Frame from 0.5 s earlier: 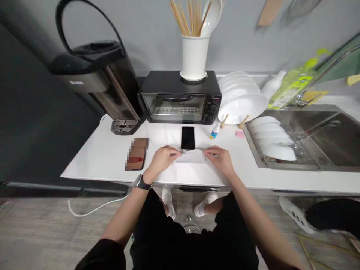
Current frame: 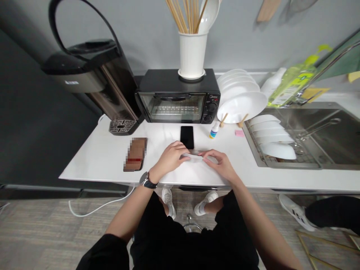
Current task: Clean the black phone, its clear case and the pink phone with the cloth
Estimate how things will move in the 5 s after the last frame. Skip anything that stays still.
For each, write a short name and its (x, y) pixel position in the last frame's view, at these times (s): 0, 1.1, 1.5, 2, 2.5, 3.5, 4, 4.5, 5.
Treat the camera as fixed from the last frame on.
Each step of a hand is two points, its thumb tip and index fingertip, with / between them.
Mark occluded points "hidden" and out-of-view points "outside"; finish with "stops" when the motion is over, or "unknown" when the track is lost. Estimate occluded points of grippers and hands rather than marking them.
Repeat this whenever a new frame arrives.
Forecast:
light gray cleaning cloth: (193, 156) (190, 172) (187, 171) (187, 170) stops
small spray bottle with blue label: (215, 130) (215, 130) (215, 130) (215, 130) (215, 130) (207, 212) (233, 217) (212, 171) (201, 166)
small clear bottle cap: hidden hidden hidden hidden hidden (198, 209) (185, 187) (174, 169) (169, 166)
left hand: (191, 159)/(191, 156) (186, 172)/(191, 159) (182, 167)/(181, 156) (177, 156)/(180, 153) (183, 177)/(188, 162) (205, 213)/(194, 213) (169, 213)/(169, 216) (180, 171)/(179, 170) (177, 168)/(176, 167)
right hand: (203, 160)/(203, 160) (198, 175)/(191, 162) (198, 179)/(190, 166) (197, 178)/(190, 165) (197, 175)/(192, 160) (198, 220)/(197, 212) (228, 216)/(226, 210) (206, 174)/(206, 158) (195, 169)/(189, 159)

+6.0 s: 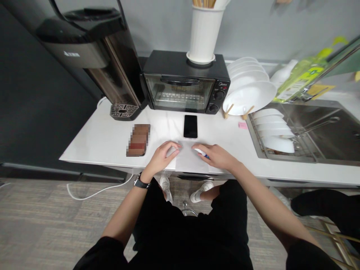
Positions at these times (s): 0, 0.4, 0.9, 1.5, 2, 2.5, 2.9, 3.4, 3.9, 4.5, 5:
small spray bottle with blue label: (202, 154) (204, 152) (205, 152) (203, 153) (214, 185) (220, 200) (229, 168) (239, 136) (234, 121) stops
black phone: (191, 126) (191, 126) (191, 126) (191, 126) (191, 126) (191, 126) (191, 126) (191, 126) (191, 126) (195, 124) (199, 127)
left hand: (179, 151)/(178, 151) (179, 151)/(178, 150) (178, 150)/(177, 150) (177, 150)/(176, 150) (213, 179)/(214, 178) (215, 195)/(210, 194) (216, 212)/(212, 207) (196, 194)/(200, 183) (179, 169)/(183, 165) (192, 134)/(192, 119) (195, 135)/(199, 120)
right hand: (198, 154)/(192, 149) (201, 153)/(195, 147) (202, 153)/(196, 147) (203, 155)/(197, 152) (210, 183)/(203, 172) (218, 200)/(208, 186) (212, 211)/(204, 203) (231, 140)/(242, 125) (238, 137)/(249, 128) (226, 151)/(223, 150) (208, 116)/(206, 127)

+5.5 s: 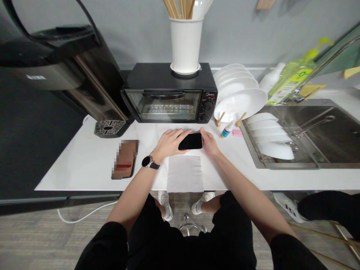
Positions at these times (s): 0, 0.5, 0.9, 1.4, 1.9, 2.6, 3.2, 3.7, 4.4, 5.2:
light gray cleaning cloth: (185, 173) (185, 173) (185, 173) (185, 173) (185, 173) (185, 173) (185, 173) (185, 173) (204, 164) (178, 155)
black phone: (190, 142) (186, 132) (190, 132) (191, 133) (188, 133) (175, 132) (189, 139) (182, 142) stops
clear phone case: hidden (187, 133) (190, 134) (192, 135) (190, 136) (201, 136) (198, 138) (186, 147) (184, 160) (181, 161)
left hand: (188, 150)/(191, 131) (188, 141)/(183, 120) (189, 142)/(186, 122) (192, 144)/(188, 122) (192, 143)/(188, 124) (177, 142)/(175, 123) (188, 147)/(193, 133) (176, 137)/(189, 133) (177, 152)/(183, 144) (175, 153)/(182, 146)
right hand: (201, 127)/(197, 138) (199, 131)/(193, 136) (202, 131)/(199, 137) (204, 127)/(195, 128) (199, 126)/(196, 135) (228, 124)/(212, 126) (220, 122)/(207, 129) (199, 129)/(191, 140) (205, 160)/(204, 160) (177, 161)/(172, 157)

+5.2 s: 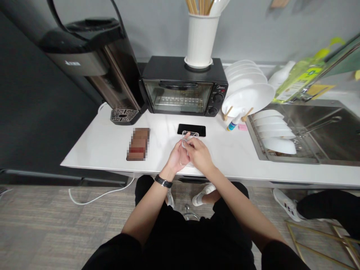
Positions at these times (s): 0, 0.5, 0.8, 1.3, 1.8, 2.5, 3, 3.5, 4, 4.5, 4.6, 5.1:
light gray cleaning cloth: (186, 143) (195, 149) (189, 139) (184, 160) (190, 140) (192, 162) (188, 139) (192, 162) (190, 138) (190, 163) (192, 161) (189, 139)
right hand: (186, 147)/(180, 144) (198, 151)/(193, 149) (193, 138)/(189, 134) (186, 164)/(180, 164) (194, 138)/(190, 136) (192, 164)/(189, 164) (188, 135)/(185, 133) (190, 166)/(187, 166) (189, 135)/(186, 133) (189, 165)/(185, 165) (193, 161)/(189, 161) (188, 136)/(184, 134)

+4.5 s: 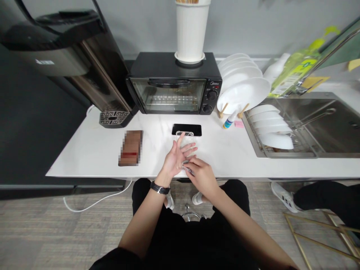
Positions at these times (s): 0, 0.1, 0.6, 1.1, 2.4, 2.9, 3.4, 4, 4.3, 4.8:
light gray cleaning cloth: (187, 165) (189, 162) (184, 139) (186, 165) (189, 157) (183, 140) (189, 164) (185, 139) (184, 161) (193, 145)
right hand: (185, 167)/(181, 168) (189, 163)/(185, 163) (182, 136)/(179, 134) (185, 168)/(181, 168) (189, 157)/(186, 156) (181, 136)/(178, 134) (188, 167)/(184, 165) (182, 136)/(178, 134) (179, 158)/(176, 159) (192, 144)/(189, 144)

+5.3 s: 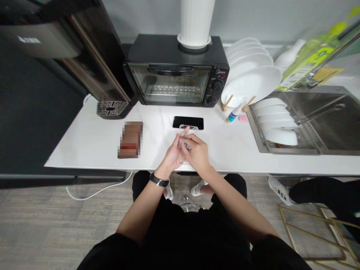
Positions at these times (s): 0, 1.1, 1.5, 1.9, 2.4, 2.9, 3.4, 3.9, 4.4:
light gray cleaning cloth: (186, 146) (184, 147) (189, 160) (192, 133) (186, 161) (194, 132) (185, 158) (191, 134) (194, 162)
right hand: (181, 142)/(177, 141) (181, 144)/(177, 142) (188, 159)/(183, 157) (191, 130)/(187, 128) (184, 159)/(179, 157) (193, 130)/(189, 128) (182, 155)/(178, 152) (191, 131)/(187, 128) (190, 160)/(186, 158)

